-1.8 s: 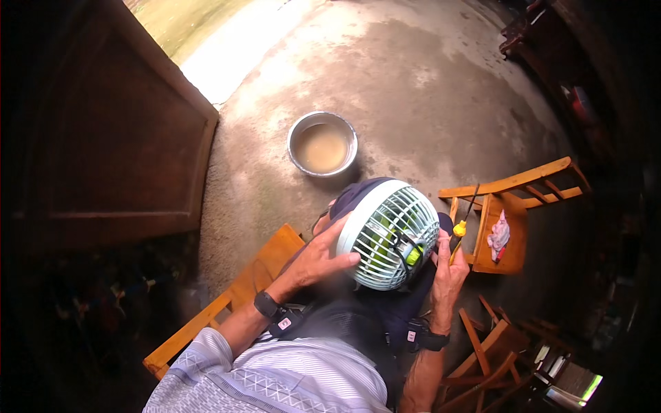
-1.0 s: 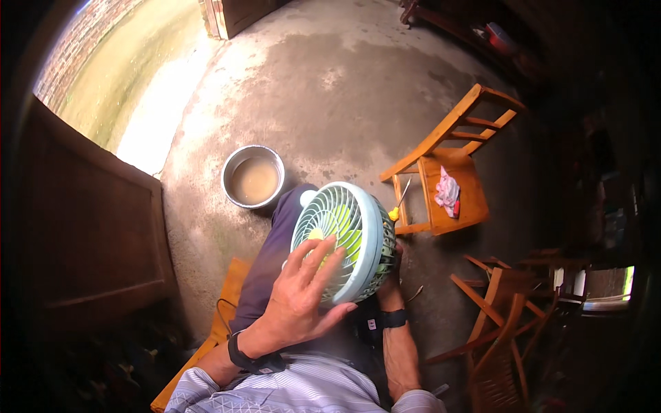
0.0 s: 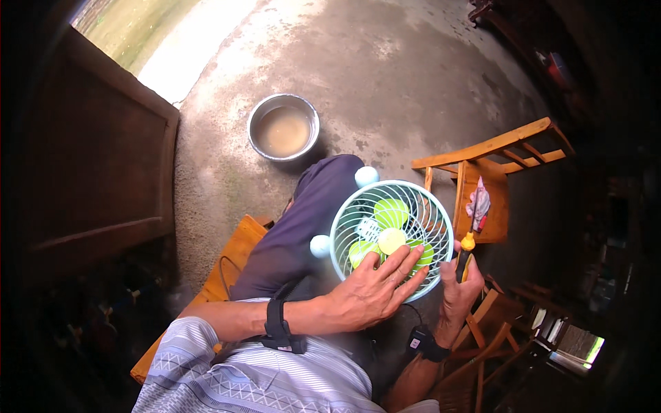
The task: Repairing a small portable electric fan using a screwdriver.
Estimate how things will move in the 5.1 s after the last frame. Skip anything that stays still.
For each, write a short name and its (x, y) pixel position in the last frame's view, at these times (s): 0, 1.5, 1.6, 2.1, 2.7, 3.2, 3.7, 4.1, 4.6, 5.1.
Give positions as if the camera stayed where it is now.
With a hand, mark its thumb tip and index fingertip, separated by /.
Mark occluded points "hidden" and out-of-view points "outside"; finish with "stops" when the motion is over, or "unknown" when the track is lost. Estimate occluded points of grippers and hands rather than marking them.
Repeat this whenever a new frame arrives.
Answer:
light blue portable fan with green blades: (390, 240) (389, 263) (391, 263) (392, 258) (386, 210) (377, 223) (389, 229) (401, 246) (414, 264) (400, 267)
yellow and black screwdriver: (468, 242) (459, 277) (460, 296) (472, 283) (436, 129) (414, 147) (443, 167) (479, 227) (493, 285) (487, 227)
left hand: (396, 301)/(423, 266) (344, 279)/(346, 227) (338, 292)/(345, 220) (338, 280)/(344, 220) (316, 190)/(337, 192) (315, 211)/(337, 216) (333, 214)/(350, 220) (360, 281)/(356, 233) (359, 310)/(370, 247) (355, 269)/(362, 240)
right hand: (448, 259)/(453, 245) (434, 292)/(443, 268) (431, 305)/(447, 277) (446, 295)/(457, 263) (436, 140)/(441, 165) (410, 155)/(430, 179) (445, 178)/(440, 198) (464, 246)/(457, 219) (472, 300)/(478, 269) (470, 258)/(463, 240)

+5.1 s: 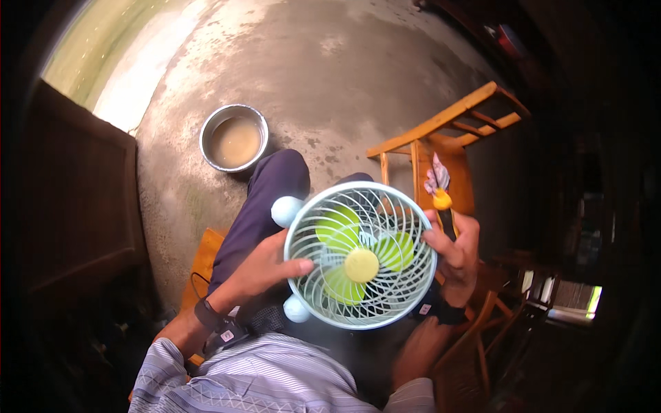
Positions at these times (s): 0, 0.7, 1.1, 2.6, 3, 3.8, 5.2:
light blue portable fan with green blades: (359, 255) (342, 240) (339, 237) (316, 208) (299, 216) (295, 231) (279, 234)
yellow and black screwdriver: (442, 200) (381, 157) (380, 164) (330, 142) (307, 150) (294, 166) (350, 213)
left hand: (313, 263)/(318, 235) (292, 228)/(314, 231) (288, 230)/(306, 233) (298, 253)/(268, 162) (269, 241)/(254, 171) (239, 210)/(241, 199) (233, 199)/(218, 205)
right hand: (429, 233)/(421, 217) (376, 166)/(397, 191) (379, 173)/(373, 177) (332, 151)/(337, 160) (297, 158)/(334, 173) (288, 173)/(318, 188) (344, 216)/(349, 222)

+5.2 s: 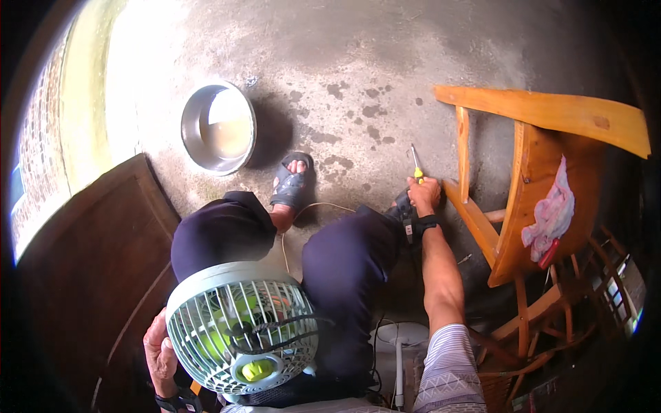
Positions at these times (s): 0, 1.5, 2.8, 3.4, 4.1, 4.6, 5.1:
light blue portable fan with green blades: (242, 328) (179, 382) outside stops
yellow and black screwdriver: (418, 173) outside outside outside outside outside (270, 410)
tiny metal screw: hidden hidden (182, 390) (191, 397) (204, 398) hidden hidden
left hand: (164, 341)/(174, 308) (189, 347)/(180, 319) (178, 389)/(181, 386) (183, 394)/(186, 389) (198, 397)/(204, 393) (197, 402)/(206, 400) (188, 387)/(195, 384)
right hand: (408, 179)/(417, 185) (237, 404)/(238, 401) outside outside outside outside outside

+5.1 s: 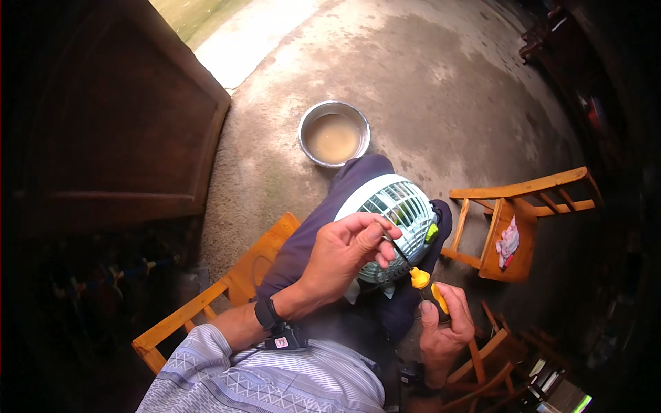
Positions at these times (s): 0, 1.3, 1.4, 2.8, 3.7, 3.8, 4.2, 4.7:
light blue portable fan with green blades: (393, 219) (379, 225) (379, 225) (384, 233) stops
yellow and black screwdriver: (419, 278) (436, 244) (436, 244) (431, 253) (428, 254) stops
left hand: (376, 226)/(389, 224) (367, 202)/(368, 190) (367, 203)/(368, 190) (371, 223)/(372, 198) stops
right hand: (423, 304)/(436, 288) (452, 268)/(460, 251) (452, 268)/(460, 251) (444, 273)/(456, 259) (452, 270)/(449, 260) (457, 266)/(451, 257) (447, 278)/(453, 258) (442, 273)/(450, 254)

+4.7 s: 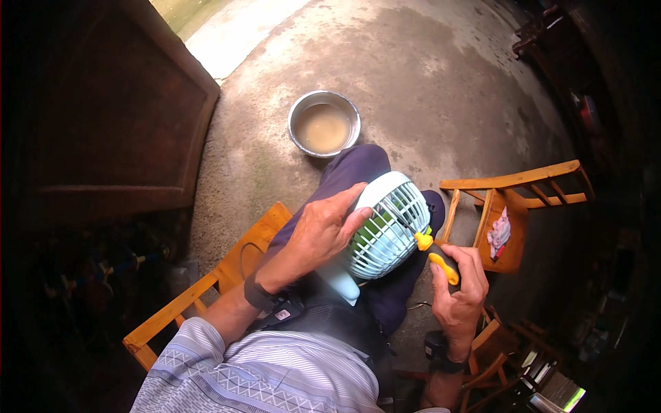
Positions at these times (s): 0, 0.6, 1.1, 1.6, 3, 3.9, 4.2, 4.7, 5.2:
left hand: (367, 211)/(366, 187) (366, 211)/(365, 186) (367, 211)/(365, 185) (367, 212)/(365, 186) (366, 234)/(366, 191) (364, 232)/(373, 190) (365, 229)/(369, 190) stops
right hand: (439, 264)/(448, 246) (442, 267)/(450, 250) (443, 262)/(448, 246) (432, 277)/(451, 248) (440, 270)/(455, 251) (439, 258)/(446, 246) (442, 269)/(454, 252) stops

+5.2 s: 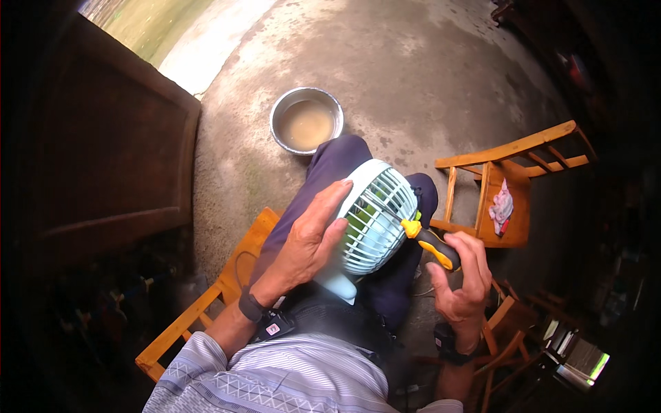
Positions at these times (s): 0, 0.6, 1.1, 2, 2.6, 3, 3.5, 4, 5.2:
light blue portable fan with green blades: (372, 219) (372, 218) (371, 219) (370, 219) (371, 218) (372, 220) (372, 223) (373, 225) (396, 239)
yellow and black screwdriver: (411, 228) (413, 229) (410, 227) (409, 227) (411, 227) (409, 227) (410, 226) (425, 238) (463, 245)
right hand: (439, 255)/(450, 234) (438, 259)/(451, 233) (438, 258)/(450, 234) (441, 256)/(449, 238) (437, 257)/(450, 237) (436, 255)/(446, 240) (437, 251)/(442, 239) (436, 262)/(446, 242) (444, 255)/(450, 250)

